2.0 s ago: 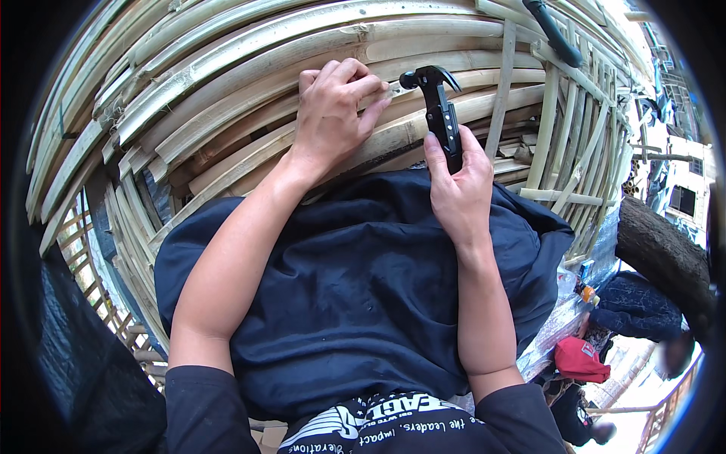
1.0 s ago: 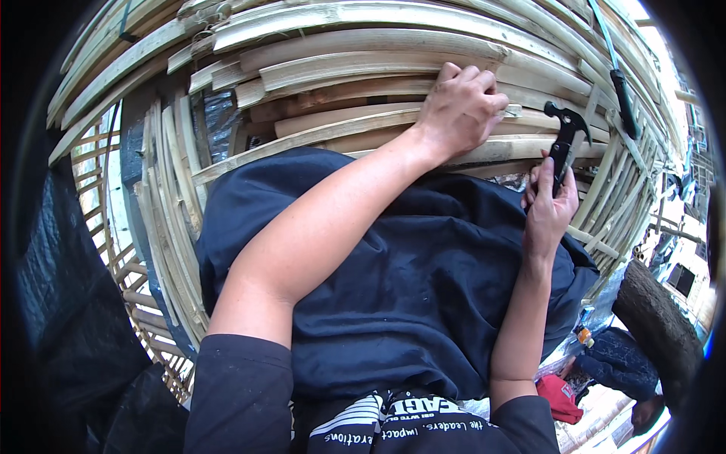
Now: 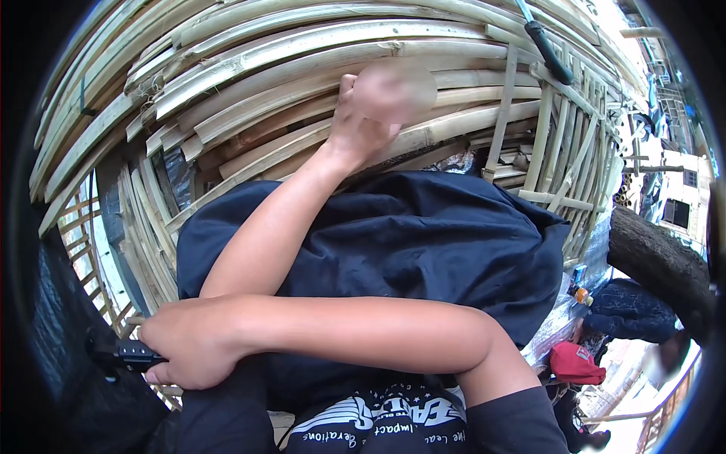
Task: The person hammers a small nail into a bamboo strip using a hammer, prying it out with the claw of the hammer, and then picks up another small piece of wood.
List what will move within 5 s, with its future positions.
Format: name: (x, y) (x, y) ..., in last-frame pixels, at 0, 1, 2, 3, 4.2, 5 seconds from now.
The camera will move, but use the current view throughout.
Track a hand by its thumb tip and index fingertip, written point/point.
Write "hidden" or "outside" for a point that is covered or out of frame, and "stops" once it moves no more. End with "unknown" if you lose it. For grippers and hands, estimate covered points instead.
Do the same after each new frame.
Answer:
black multi-tool claw hammer: (127, 355) (459, 144) (446, 133) stops
right hand: (158, 367)/(167, 339) (449, 163)/(458, 159) (436, 151)/(447, 146) stops

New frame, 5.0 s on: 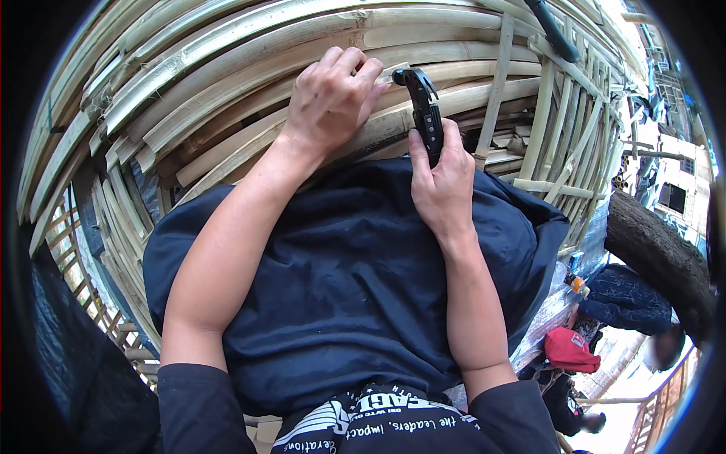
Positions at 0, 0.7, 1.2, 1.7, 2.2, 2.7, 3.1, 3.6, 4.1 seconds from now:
black multi-tool claw hammer: (427, 111) (423, 107) (432, 106) (461, 117) (477, 127) (451, 111) (482, 135) (466, 121) (491, 117)
right hand: (414, 134)/(424, 126) (408, 130)/(421, 131) (412, 130)/(427, 123) (417, 136)/(438, 125) (412, 141)/(434, 133) (415, 136)/(436, 128) (421, 137)/(442, 132) (411, 136)/(434, 129) (435, 131)/(452, 132)

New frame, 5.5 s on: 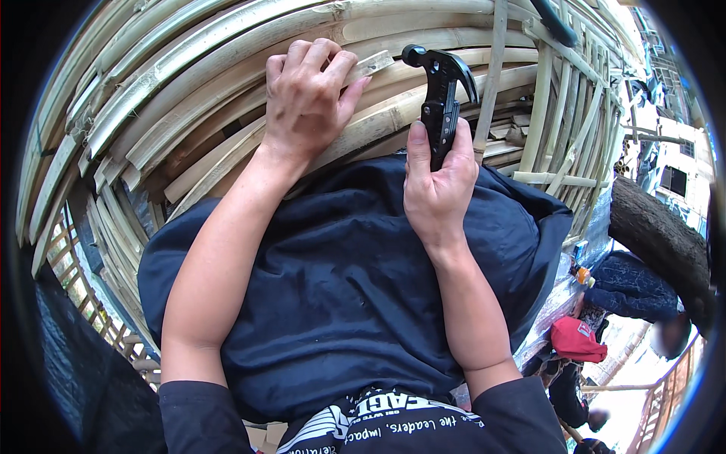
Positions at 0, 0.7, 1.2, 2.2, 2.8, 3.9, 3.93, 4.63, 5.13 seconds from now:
black multi-tool claw hammer: (440, 102) (418, 102) (415, 103) (410, 105) stops
left hand: (363, 80)/(352, 65) (364, 79)/(349, 69) (364, 79)/(355, 66) (359, 81)/(357, 61) (361, 82)/(357, 62) (363, 80)/(357, 61) (363, 80)/(357, 61) (365, 78)/(358, 61) (358, 79)/(355, 46)
right hand: (408, 124)/(419, 128) (396, 125)/(413, 122) stops

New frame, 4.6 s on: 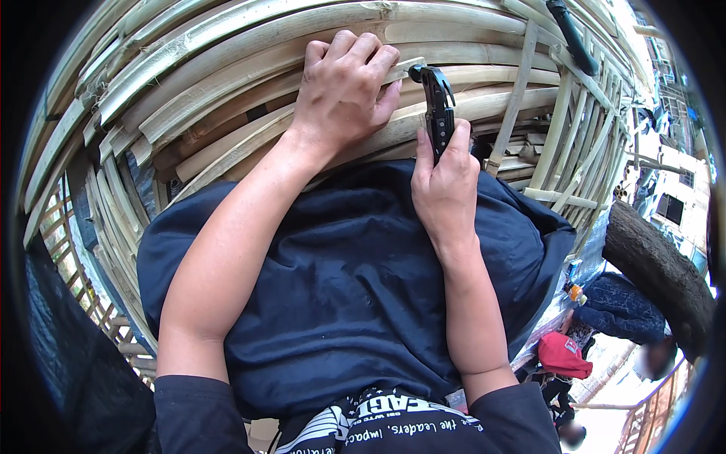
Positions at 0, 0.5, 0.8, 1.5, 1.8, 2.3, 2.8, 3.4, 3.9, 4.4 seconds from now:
black multi-tool claw hammer: (439, 110) (436, 108) (434, 105) (438, 109) (437, 109) (436, 109) (437, 109) (435, 108) (501, 129) (455, 122)
long thin bamboo strip: (264, 134) (254, 137) (250, 136) (255, 138) (257, 136) (258, 135) (257, 136) (256, 136) (261, 133) (255, 139)
left hand: (396, 80)/(392, 63) (390, 80)/(393, 48) (374, 96)/(363, 63) (380, 84)/(367, 65) (379, 84)/(369, 66) (380, 83)/(371, 69) (381, 83)/(368, 70) (383, 84)/(369, 68) (384, 81)/(370, 72) (385, 80)/(377, 72)
right hand: (422, 134)/(437, 134) (419, 130)/(439, 131) (419, 127)/(436, 129) (421, 128)/(438, 133) (421, 129)/(437, 132) (419, 129)/(437, 130) (419, 130)/(438, 135) (418, 128)/(437, 133) (438, 139)/(457, 132) (425, 139)/(444, 132)

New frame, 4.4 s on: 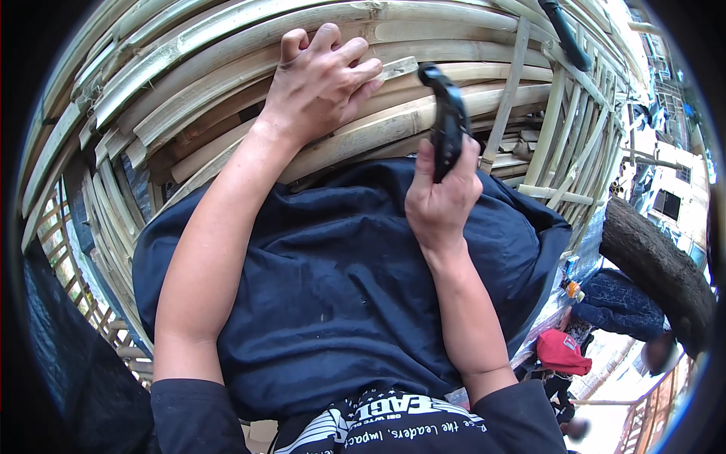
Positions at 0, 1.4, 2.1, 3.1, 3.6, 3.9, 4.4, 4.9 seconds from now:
black multi-tool claw hammer: (449, 119) (467, 121) (421, 117) (452, 115) (428, 118) (493, 126) (426, 113) (541, 135)
long thin bamboo strip: (250, 138) (253, 136) (249, 136) (254, 140) (251, 139) (251, 136) (249, 139) (248, 119)
left hand: (380, 78)/(372, 71) (381, 80)/(374, 72) (378, 81)/(372, 71) (381, 83)/(374, 72) (380, 83)/(373, 72) (382, 85)/(369, 74) (379, 85)/(373, 70) (380, 48)/(360, 45)
right hand: (419, 136)/(439, 129) (422, 135)/(444, 130) (415, 139)/(437, 133) (414, 136)/(433, 127) (420, 138)/(440, 135) (451, 135)/(472, 138) (419, 132)/(439, 130) (494, 137)/(491, 147)

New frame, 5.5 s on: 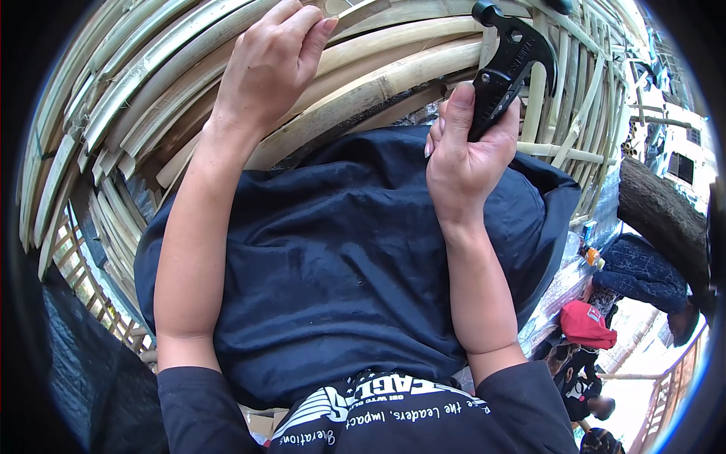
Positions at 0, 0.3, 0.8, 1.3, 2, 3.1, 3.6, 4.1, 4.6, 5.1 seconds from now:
black multi-tool claw hammer: (503, 74) (500, 72) (490, 71) (466, 68) (407, 69) (399, 66) stops
long thin bamboo strip: (221, 113) (226, 113) (227, 117) (229, 127) (227, 126) (229, 131) (221, 134) stops
left hand: (332, 22)/(315, 26) (340, 30)/(320, 31) (350, 47)/(330, 35) (341, 56)/(334, 39) (345, 55)/(334, 35) (347, 51)/(332, 34) (340, 52)/(331, 30) (332, 58)/(330, 33) (338, 54)/(329, 32) (338, 55)/(328, 33)
right hand: (455, 85)/(457, 97) (452, 84)/(462, 93) (446, 81)/(448, 95) (423, 83)/(436, 91) (388, 89)/(403, 90) (384, 88)/(407, 85) stops

